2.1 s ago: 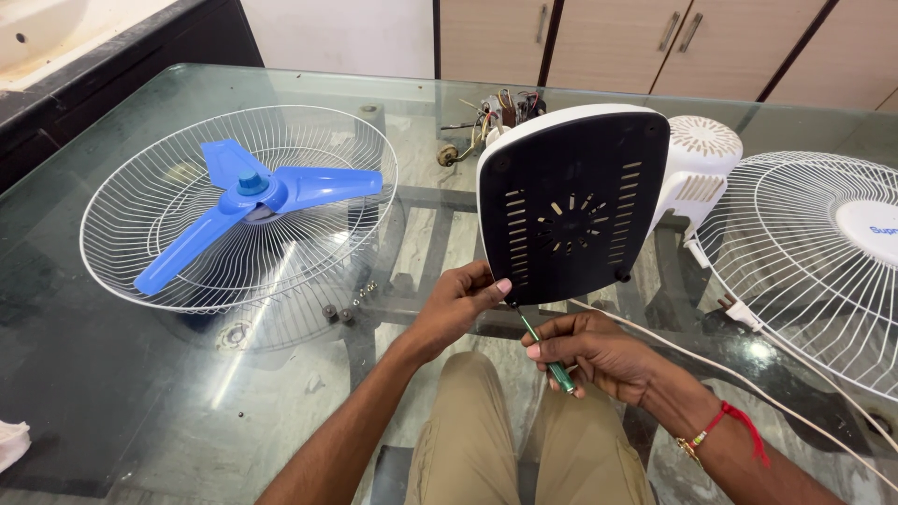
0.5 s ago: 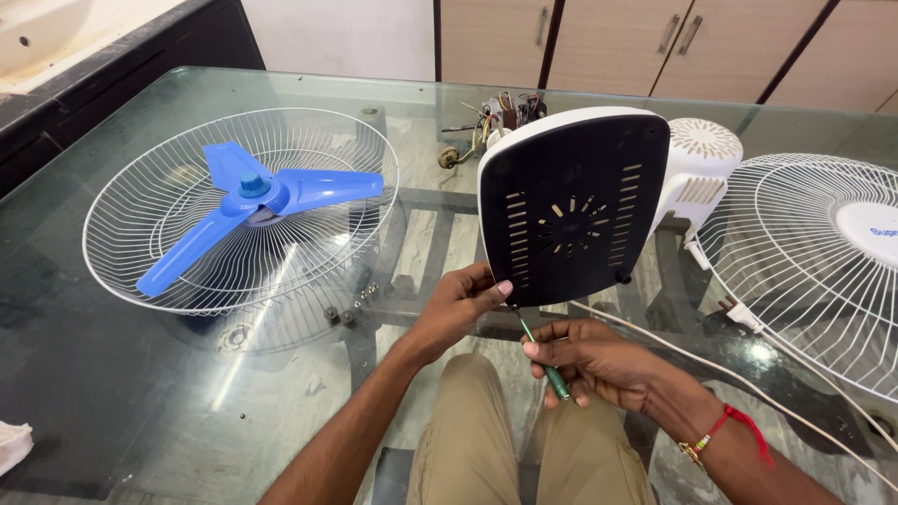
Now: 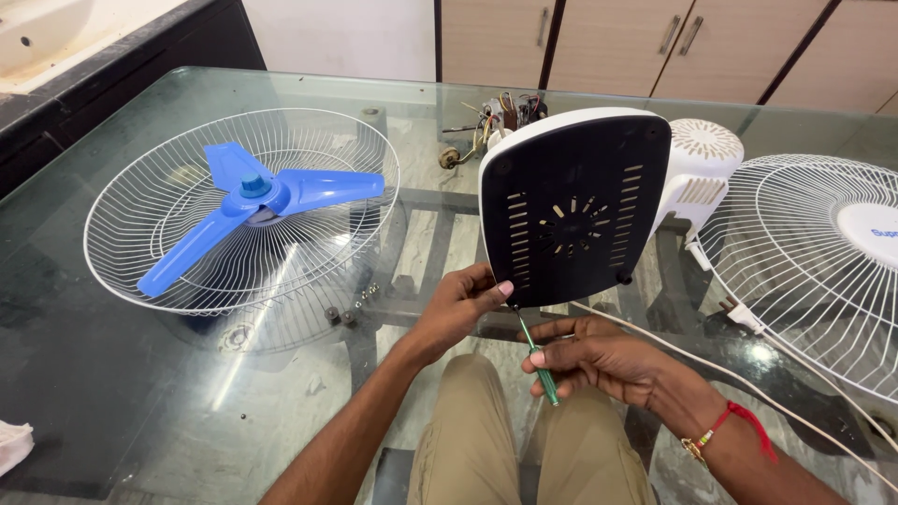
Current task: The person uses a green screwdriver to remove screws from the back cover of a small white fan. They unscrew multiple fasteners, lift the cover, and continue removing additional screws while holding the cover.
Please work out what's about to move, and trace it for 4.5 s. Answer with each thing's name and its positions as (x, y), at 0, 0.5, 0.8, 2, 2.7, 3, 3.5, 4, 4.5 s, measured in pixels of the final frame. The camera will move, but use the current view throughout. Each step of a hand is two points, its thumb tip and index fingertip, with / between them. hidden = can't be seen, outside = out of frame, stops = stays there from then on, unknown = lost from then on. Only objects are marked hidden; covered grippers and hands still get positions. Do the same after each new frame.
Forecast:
green screwdriver: (540, 366) (552, 360) (540, 364) (566, 315) (576, 293) (585, 290) (569, 380) (566, 375) (556, 375)
white fan body with black base cover: (574, 209) (574, 209) (573, 211) (575, 210) (577, 212) (564, 195) (577, 191) stops
left hand: (509, 286)/(515, 280) (509, 285)/(514, 279) (509, 286)/(515, 281) (511, 288)/(517, 280) (508, 263)/(503, 281) (498, 255)/(495, 277) (507, 265)/(512, 279) stops
right hand: (542, 352)/(529, 340) (532, 345)/(531, 344) (531, 339)/(526, 341) (552, 329)/(549, 302) (568, 305)/(572, 286) (576, 295)/(582, 275) (542, 393)/(564, 372) (539, 388)/(560, 366) (544, 383)/(549, 363)

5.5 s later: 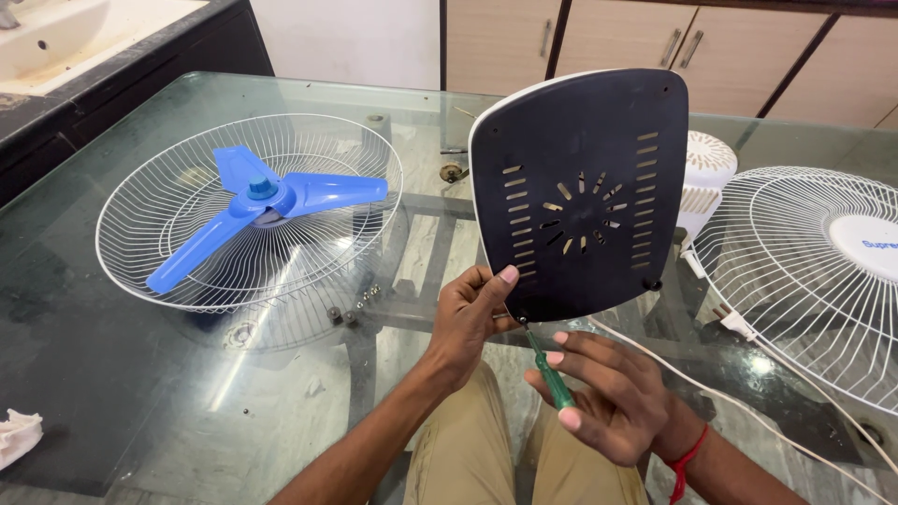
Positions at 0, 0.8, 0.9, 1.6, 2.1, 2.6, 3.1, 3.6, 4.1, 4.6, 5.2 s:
green screwdriver: (550, 376) (551, 379) (549, 379) (546, 379) (544, 379) (548, 380) (581, 389) (573, 359) (563, 355) (603, 352) (619, 320)
black rubber foot with screw: (522, 318) (524, 318) (523, 319) (522, 317) (521, 316) (524, 317) (524, 315) (522, 316) (525, 317) (541, 319) (557, 303)
right hand: (536, 388)/(551, 402) (531, 387)/(552, 417) (536, 391)/(554, 423) (533, 395)/(534, 411) (527, 401)/(525, 418) (535, 400)/(530, 409) (567, 388)/(569, 390) (535, 335)/(539, 298) (525, 337)/(534, 314) (540, 339)/(548, 299) (555, 318)/(557, 290)

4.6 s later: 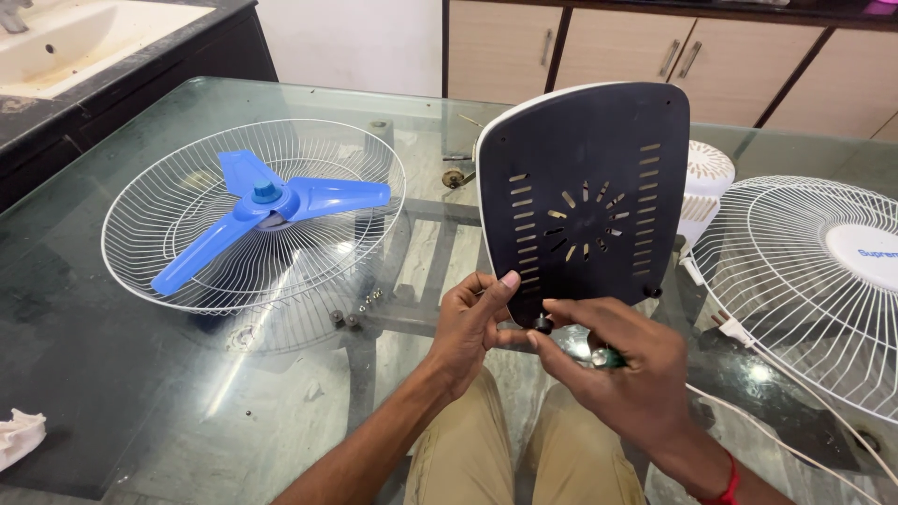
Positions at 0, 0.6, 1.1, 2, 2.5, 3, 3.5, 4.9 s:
green screwdriver: (603, 356) (620, 325) (616, 320) (630, 320) (609, 373) (608, 372) (610, 380) (572, 352)
white fan body with black base cover: (584, 208) (576, 219) (579, 232) (572, 229) stops
black rubber foot with screw: (543, 323) (559, 308) (563, 302) (576, 293) (556, 317) (556, 322) (533, 307) hidden
left hand: (508, 278)/(512, 294) (504, 275)/(506, 286) (507, 279)/(505, 287) (511, 279)/(489, 273) (545, 316)/(556, 304) (551, 326)/(552, 311) (526, 305)/(519, 298) (314, 334)/(309, 342)
right hand: (541, 343)/(550, 303) (556, 322)/(559, 295) (560, 314)/(560, 289) (582, 303)/(580, 280) (588, 341)/(568, 321) (583, 341)/(570, 329) (568, 342)/(567, 326) (537, 351)/(540, 344)

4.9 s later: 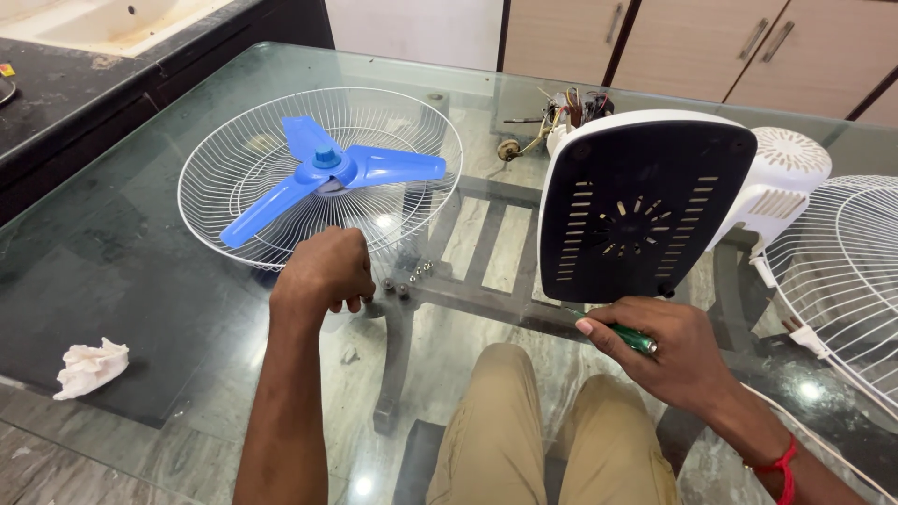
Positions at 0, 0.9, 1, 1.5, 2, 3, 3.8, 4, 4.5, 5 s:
green screwdriver: (622, 332) (720, 284) (737, 280) (777, 249) (699, 262) hidden (691, 210) stops
white fan body with black base cover: (638, 212) (638, 212) (638, 212) (638, 212) (640, 207) (623, 156) (626, 70) (632, 65) (628, 60) (628, 52)
left hand: (363, 292)/(358, 299) (572, 252)/(572, 244) (603, 248)/(602, 243) (696, 198)/(698, 179) (655, 168)/(664, 118) (610, 124)/(538, 27) (645, 166)/(633, 183) (632, 177)/(617, 194) (609, 171)/(605, 184) (532, 137)/(594, 128)
right hand: (585, 328)/(588, 322) (738, 266)/(693, 268) (769, 271)/(718, 263) (759, 250)/(756, 233) (676, 265)/(682, 244) (678, 224)/(660, 232) (689, 148)/(665, 170) (690, 146)/(664, 168) (687, 149)/(658, 169) (681, 148)/(655, 178)

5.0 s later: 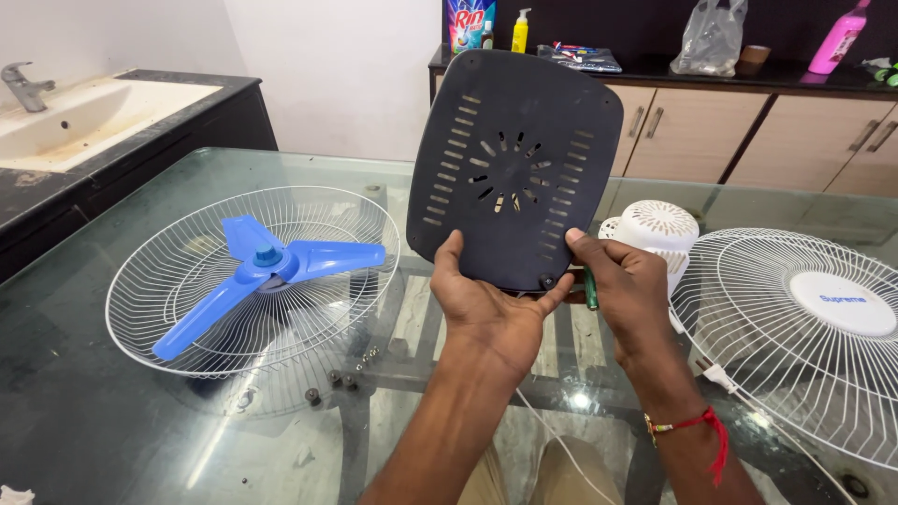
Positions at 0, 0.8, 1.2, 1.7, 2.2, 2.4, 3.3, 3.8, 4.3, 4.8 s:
green screwdriver: (591, 286) (613, 248) (689, 210) (693, 212) (641, 236) (630, 244) (608, 258) (587, 253) (595, 253) (598, 255)
left hand: (452, 236)/(506, 221) (425, 246)/(497, 225) (427, 246)/(491, 223) (429, 246)/(492, 224) (432, 247)/(500, 227) (431, 247)/(500, 227) (431, 246)/(507, 225) (437, 246)/(512, 229) stops
right hand: (577, 233)/(564, 258) (587, 243)/(592, 229) (667, 207)/(674, 176) (661, 208)/(664, 196) (608, 251)/(685, 211) (598, 256)/(673, 228) (577, 273)/(642, 241) (564, 270)/(603, 233) (585, 259)/(617, 232) (586, 258)/(619, 242)

